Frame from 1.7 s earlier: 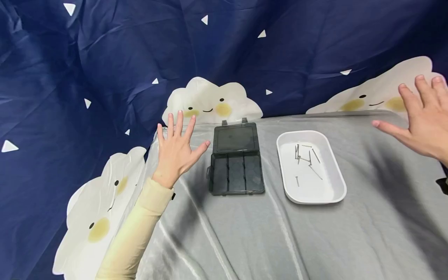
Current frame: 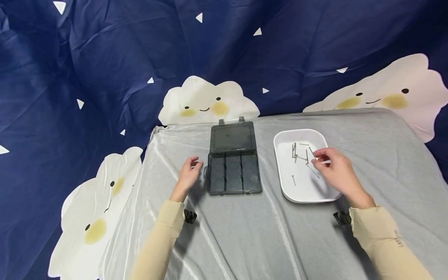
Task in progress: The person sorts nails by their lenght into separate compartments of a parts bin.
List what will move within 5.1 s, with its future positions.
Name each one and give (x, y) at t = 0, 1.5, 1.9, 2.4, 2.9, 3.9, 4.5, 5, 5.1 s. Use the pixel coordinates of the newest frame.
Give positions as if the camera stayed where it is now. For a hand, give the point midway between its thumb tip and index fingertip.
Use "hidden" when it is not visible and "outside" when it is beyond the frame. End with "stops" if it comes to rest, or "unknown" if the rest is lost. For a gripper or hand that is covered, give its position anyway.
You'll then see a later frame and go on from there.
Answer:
long silver nail: (313, 171) (306, 168) (308, 170) (307, 173) (307, 175) (305, 174) (307, 169) (305, 164) (304, 163)
left hand: (205, 160) (214, 167) stops
right hand: (319, 157) (316, 168) (317, 171) (315, 177) (314, 178) (312, 176) (311, 172) (308, 164) (307, 163)

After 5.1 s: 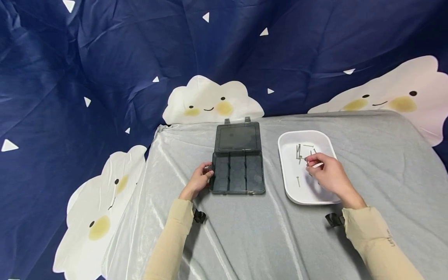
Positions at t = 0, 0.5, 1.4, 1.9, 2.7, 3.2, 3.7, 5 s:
long silver nail: (309, 165) (300, 164) (270, 164) (260, 172) (258, 179) (257, 180) (251, 184) (251, 184)
right hand: (312, 164) (301, 161) (273, 162) (262, 170) (261, 175) (261, 177) (262, 178) (292, 146)

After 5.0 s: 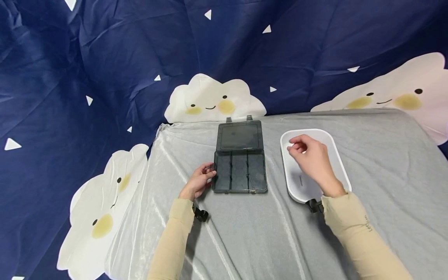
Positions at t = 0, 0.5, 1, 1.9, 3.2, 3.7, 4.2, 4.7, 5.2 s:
right hand: (295, 145) (312, 135) (314, 145) (318, 156) (320, 158) (318, 163) (317, 161) (318, 160) (321, 154)

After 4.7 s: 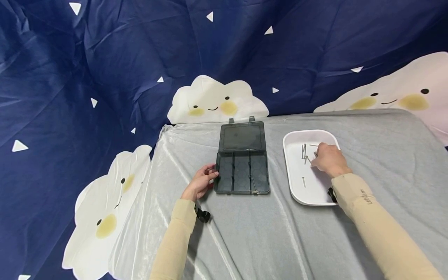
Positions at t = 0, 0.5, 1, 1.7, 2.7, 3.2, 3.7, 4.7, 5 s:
long silver nail: (316, 155) (318, 153) (317, 149) (309, 145) (285, 149) (274, 155) (264, 164) (264, 173) (264, 175)
right hand: (321, 161) (324, 155) (324, 150) (315, 145) (292, 151) (279, 157) (269, 164) (268, 170) (268, 172)

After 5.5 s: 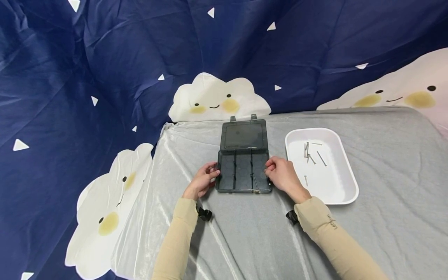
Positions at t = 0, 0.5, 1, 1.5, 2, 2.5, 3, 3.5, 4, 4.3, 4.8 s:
long silver nail: (321, 159) (321, 159) (321, 159) (321, 159) (321, 159) (319, 158) (317, 157) (316, 156) (315, 156) (315, 156) (317, 148)
right hand: (272, 169) (277, 158) (301, 138) (317, 137) (323, 150) (326, 156) (325, 156) (324, 158) (323, 161) (323, 160) (324, 151)

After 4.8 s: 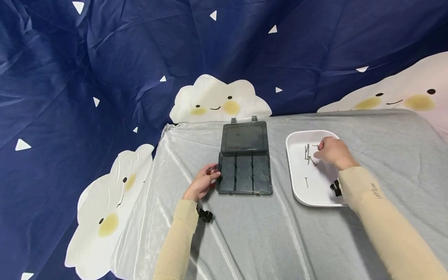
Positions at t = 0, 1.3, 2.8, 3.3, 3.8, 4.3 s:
long silver nail: (318, 150) (297, 141) (264, 165) (261, 168) (259, 174) (259, 174)
right hand: (324, 153) (301, 142) (269, 164) (268, 167) (273, 159) (292, 145)

